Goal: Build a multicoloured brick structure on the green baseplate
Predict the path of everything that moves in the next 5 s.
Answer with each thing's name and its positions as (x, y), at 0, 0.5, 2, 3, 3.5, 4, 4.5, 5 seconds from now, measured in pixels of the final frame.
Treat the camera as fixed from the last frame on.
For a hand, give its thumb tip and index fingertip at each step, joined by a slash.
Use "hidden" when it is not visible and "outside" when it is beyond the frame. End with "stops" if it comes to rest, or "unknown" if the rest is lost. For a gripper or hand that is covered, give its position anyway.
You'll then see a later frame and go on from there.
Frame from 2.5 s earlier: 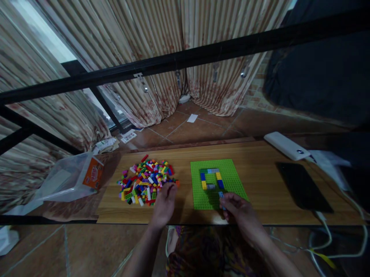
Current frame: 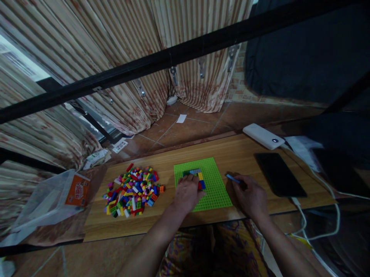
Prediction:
left hand: (203, 194)/(199, 185) (196, 190)/(198, 185) (199, 189)/(201, 187) (197, 190)/(199, 186) (198, 192)/(198, 185) (166, 204)/(168, 200) (165, 208)/(168, 206) (165, 208)/(168, 208)
right hand: (233, 181)/(234, 179) (234, 181)/(234, 179) (234, 181)/(234, 179) (234, 181)/(234, 179) (234, 180)/(234, 179) (233, 181)/(236, 179) (233, 183)/(237, 179) (205, 200)/(203, 190)

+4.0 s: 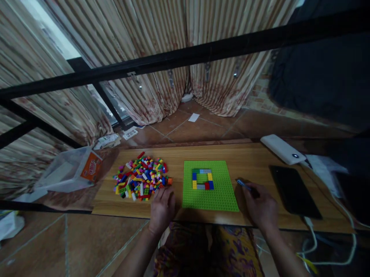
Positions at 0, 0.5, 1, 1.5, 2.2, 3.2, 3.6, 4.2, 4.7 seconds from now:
left hand: (173, 195)/(176, 192) (171, 198)/(175, 198) stops
right hand: (244, 187)/(246, 186) (244, 189)/(247, 186) (212, 199)/(211, 190) (208, 197)/(206, 188) (209, 197)/(207, 188) (209, 182)/(210, 185) stops

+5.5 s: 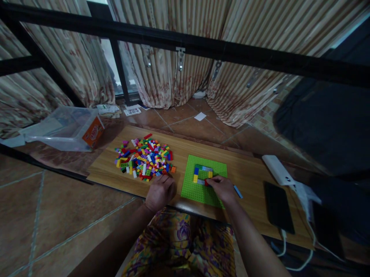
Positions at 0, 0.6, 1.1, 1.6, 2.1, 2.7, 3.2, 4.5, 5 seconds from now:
green baseplate with brick structure: (205, 181) (205, 181) (205, 181) (205, 181) (208, 180) (213, 174) (221, 186) (202, 188) (204, 187)
small red brick: (206, 182) (206, 182) (206, 182) (206, 182) (206, 181) (214, 174) (224, 179) (204, 179) (205, 176)
long light blue brick: (238, 192) (238, 192) (238, 192) (238, 192) (237, 189) (244, 203) (248, 227) (222, 193) (211, 178)
left hand: (173, 184)/(175, 185) (174, 184)/(175, 186) (173, 183)/(175, 184) (174, 183)/(174, 185) (183, 198)/(191, 190) (211, 209)/(213, 195) (215, 178)/(219, 169) (202, 210)/(191, 196) (201, 207)/(195, 194)
right hand: (208, 179)/(209, 181) (207, 179)/(208, 182) (210, 183)/(210, 184) (210, 183)/(210, 184) (237, 189)/(236, 187) (246, 207)/(241, 205) (251, 231)/(245, 222) (222, 197)/(220, 194) (214, 185)/(207, 184)

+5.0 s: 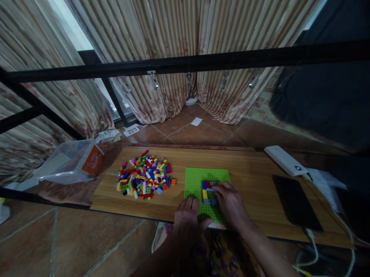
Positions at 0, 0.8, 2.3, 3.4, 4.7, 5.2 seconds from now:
left hand: (210, 219)/(201, 205) (216, 207)/(210, 188) (214, 208)/(209, 187) (225, 214)/(220, 193) (225, 215)/(218, 191) (225, 214)/(216, 191)
right hand: (218, 191)/(211, 192) (226, 188)/(224, 185) (222, 184)/(223, 188) (225, 189)/(224, 189) (220, 191)/(224, 190) (223, 192)/(223, 188)

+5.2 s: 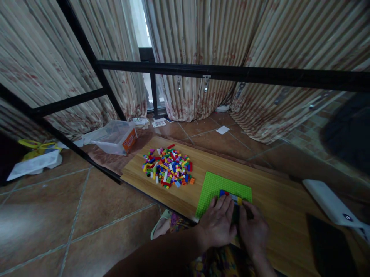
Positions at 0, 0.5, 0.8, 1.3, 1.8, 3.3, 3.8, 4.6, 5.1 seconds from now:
small white brick: hidden hidden hidden hidden hidden (229, 189) (234, 197) (235, 197) (234, 194)
left hand: (240, 229)/(235, 203) (237, 226)/(235, 202) (237, 226)/(235, 203) (223, 221)/(225, 200) (166, 168)/(169, 161) (226, 190)/(235, 190) (231, 195)/(234, 198) (231, 197)/(232, 200) (228, 206)/(233, 196)
right hand: (242, 206)/(242, 203) (243, 209)/(235, 204) (244, 210)/(236, 204) (242, 210)/(236, 204) (241, 208)/(236, 201) (242, 205)/(234, 199) (245, 204)/(240, 197) (242, 202)/(236, 196) (243, 206)/(235, 198)

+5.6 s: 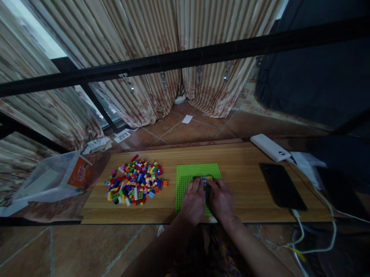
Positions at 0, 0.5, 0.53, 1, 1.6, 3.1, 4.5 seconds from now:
left hand: (203, 193)/(205, 182) (204, 194)/(205, 183) (204, 194)/(206, 183) (189, 202)/(187, 188) (191, 205)/(190, 193) (190, 205)/(193, 190) (188, 206)/(190, 194)
right hand: (213, 188)/(207, 182) (212, 191)/(206, 183) (213, 191)/(206, 182) (216, 187)/(211, 180) (214, 189)/(212, 182) (212, 176)/(211, 177) (199, 202)/(203, 185)

